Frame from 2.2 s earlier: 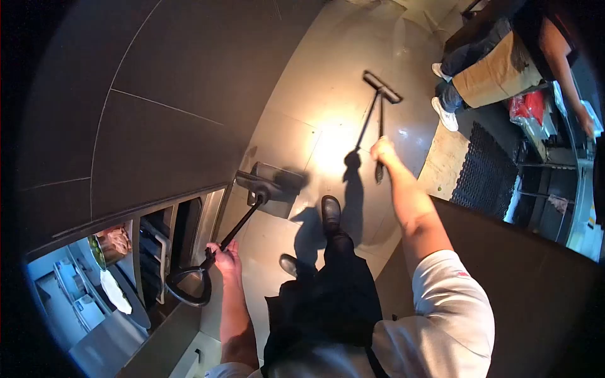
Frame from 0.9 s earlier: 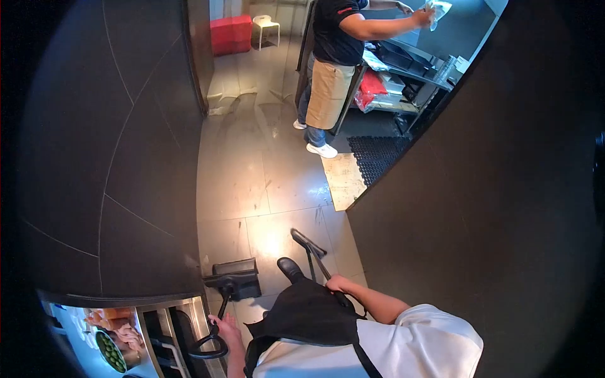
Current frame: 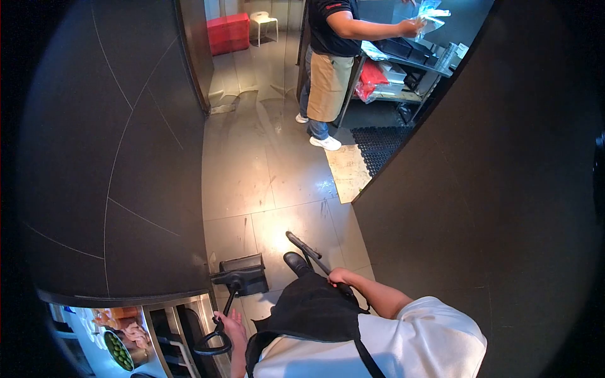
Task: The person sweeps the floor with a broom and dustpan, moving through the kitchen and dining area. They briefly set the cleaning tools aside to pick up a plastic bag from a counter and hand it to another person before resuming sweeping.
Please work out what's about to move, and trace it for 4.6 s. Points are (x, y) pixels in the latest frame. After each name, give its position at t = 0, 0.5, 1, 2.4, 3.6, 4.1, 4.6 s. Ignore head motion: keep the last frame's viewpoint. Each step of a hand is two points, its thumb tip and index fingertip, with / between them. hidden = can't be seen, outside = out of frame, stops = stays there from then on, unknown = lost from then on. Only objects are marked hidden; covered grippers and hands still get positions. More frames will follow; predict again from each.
black broom: (317, 261) (317, 261) (301, 245) (260, 233) (324, 209) (377, 97) (353, 149)
left hand: (215, 312)/(219, 313) (215, 313)/(219, 314) (217, 312)/(220, 311) (223, 324)/(229, 323) stops
right hand: (328, 281)/(330, 284) (328, 281)/(330, 284) (319, 266)/(319, 265) (292, 258)/(289, 249) (322, 226)/(321, 229) (369, 115)/(368, 120) (340, 163)/(339, 168)

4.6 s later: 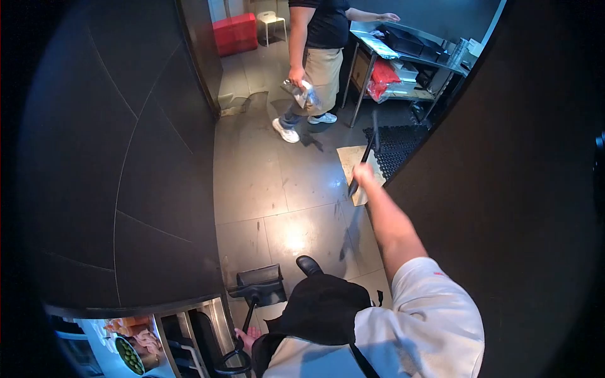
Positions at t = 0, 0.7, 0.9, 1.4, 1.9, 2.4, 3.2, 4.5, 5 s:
black broom: (367, 154) (284, 275) (284, 244) (278, 283) (296, 226) (309, 180) (308, 181) (312, 211) (308, 157)
black long-handled dustpan: (253, 299) (250, 309) (249, 308) (246, 306) (244, 295) (238, 223) (244, 190) (235, 195) (239, 182)
left hand: (233, 328)/(239, 329) (239, 331)/(242, 330) (239, 331)/(242, 330) (237, 333)/(241, 330) (227, 309)/(231, 310) (207, 237)/(211, 242) (218, 195)/(224, 200) (214, 202)/(218, 207) (215, 189)/(219, 192)
right hand: (354, 168)/(353, 173) (315, 288)/(315, 287) (305, 261)/(306, 260) (304, 294)/(306, 293) (318, 252)/(316, 246) (315, 195)/(316, 198) (315, 199)/(317, 202) (314, 241)/(320, 245) (316, 185)/(320, 186)

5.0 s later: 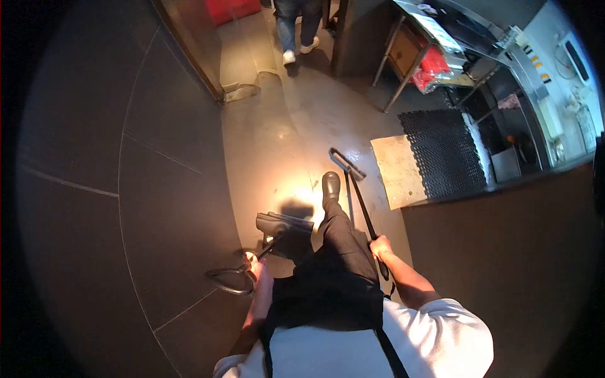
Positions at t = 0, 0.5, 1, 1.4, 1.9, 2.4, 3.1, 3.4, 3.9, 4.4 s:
black broom: (360, 200) (321, 70) (312, 109) (328, 109) (384, 108) (413, 95) (399, 42) (400, 38) (385, 53) (383, 54)
black long-handled dustpan: (277, 238) (277, 143) (275, 120) (277, 137) (281, 135) (341, 79) (371, 64) (378, 55) (379, 49) (378, 50)
left hand: (249, 254)/(255, 255) (248, 167)/(251, 167) (249, 137)/(248, 144) (242, 149)/(244, 157) (257, 134)/(255, 137) (312, 68)/(312, 74) (367, 63)/(371, 68) (376, 55)/(380, 61) (381, 56)/(379, 51) (379, 57)/(378, 52)
right hand: (372, 243)/(375, 240) (330, 88)/(332, 86) (338, 134)/(336, 123) (359, 136)/(352, 130) (381, 130)/(381, 132) (403, 93)/(402, 93) (390, 38)/(387, 39) (392, 36)/(387, 35) (465, 49)/(455, 55) (448, 38)/(448, 42)

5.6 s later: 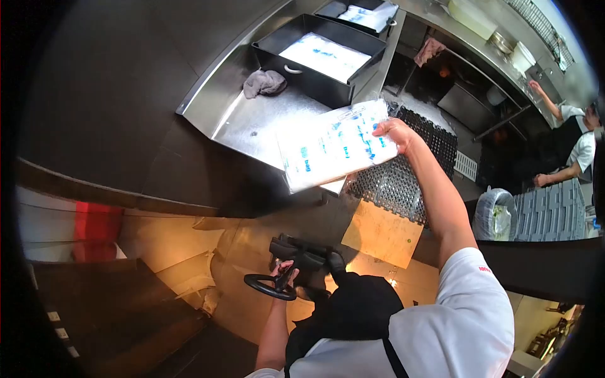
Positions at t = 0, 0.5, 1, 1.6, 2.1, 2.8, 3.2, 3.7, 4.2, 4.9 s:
black broom: (298, 259) (295, 261) (294, 261) (297, 261) (299, 261) (298, 259) (297, 259) (294, 283) (280, 291) (266, 264)
black long-handled dustpan: (288, 257) (288, 257) (286, 258) (289, 258) (291, 256) (290, 256) (289, 256) (279, 283) (245, 317) (223, 314)
white plastic package with blue print: (337, 146) (344, 151) (345, 150) (347, 154) (348, 153) (346, 154) (322, 140) stops
left hand: (297, 270)/(291, 265) (297, 271)/(291, 265) (295, 271)/(290, 264) (297, 270)/(291, 265) (298, 270)/(291, 264) (297, 270)/(291, 265) (293, 269)/(291, 263) (287, 301)/(285, 295) (240, 338)/(241, 336) (224, 339)/(226, 338)
right hand: (375, 132)/(368, 130) (379, 137)/(375, 138) (400, 128)/(384, 132) (392, 174)/(393, 158) (407, 154)/(394, 154) (390, 157)/(392, 152) (374, 173)/(374, 169) (290, 287)/(284, 294) (298, 309)/(301, 313) (298, 287)/(302, 279)

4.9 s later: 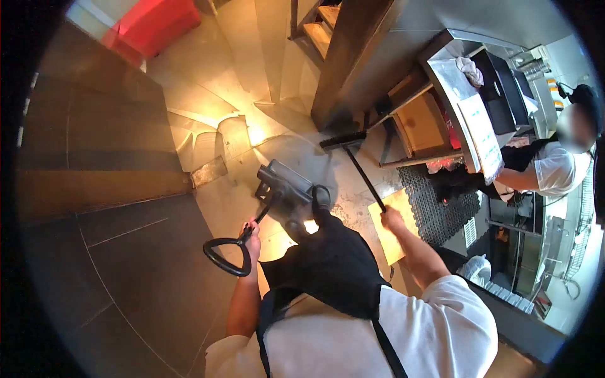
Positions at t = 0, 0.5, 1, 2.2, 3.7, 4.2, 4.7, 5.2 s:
black broom: (364, 177) (369, 151) (313, 175) (194, 165) (158, 144) (164, 150) (158, 151) (190, 202)
black long-handled dustpan: (277, 196) (286, 177) (270, 199) (202, 236) (160, 218) (160, 223) (168, 226) (159, 238)
left hand: (254, 224)/(256, 225) (258, 213)/(260, 219) (240, 238)/(243, 238) (197, 267)/(196, 266) (165, 250)/(163, 248) (164, 250)/(163, 248) (172, 252)/(172, 248) (162, 248)/(164, 250)
right hand: (382, 214)/(386, 210) (387, 187)/(387, 184) (344, 200)/(341, 197) (217, 171)/(216, 167) (171, 127)/(176, 127) (180, 139)/(183, 135) (168, 138)/(178, 136) (212, 197)/(211, 195)

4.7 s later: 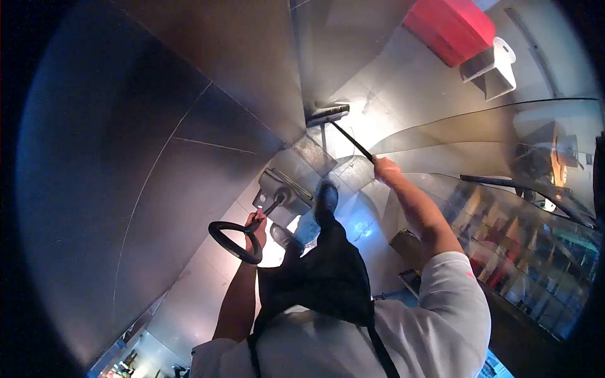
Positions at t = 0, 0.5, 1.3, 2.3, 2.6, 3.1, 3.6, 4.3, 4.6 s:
black broom: (354, 142) (317, 210) (327, 213) (328, 204) (293, 205) (331, 226) (293, 239) (335, 310) (335, 327)
black long-handled dustpan: (280, 198) (270, 212) (276, 202) (257, 221) (242, 229) (245, 228) (257, 232) (261, 249) (269, 255)
left hand: (257, 220)/(259, 216) (262, 222)/(261, 225) (255, 227)/(254, 230) (230, 243)/(231, 248) (223, 249)/(225, 253) (225, 246)/(225, 251) (228, 248)/(227, 248) (229, 244)/(229, 236) (238, 248)/(239, 239)
right hand: (375, 159)/(378, 166) (339, 243)/(337, 233) (353, 238)/(349, 233) (331, 234)/(334, 227) (287, 235)/(291, 231) (332, 256)/(336, 246) (299, 269)/(301, 263) (317, 321)/(320, 320) (321, 328)/(318, 332)

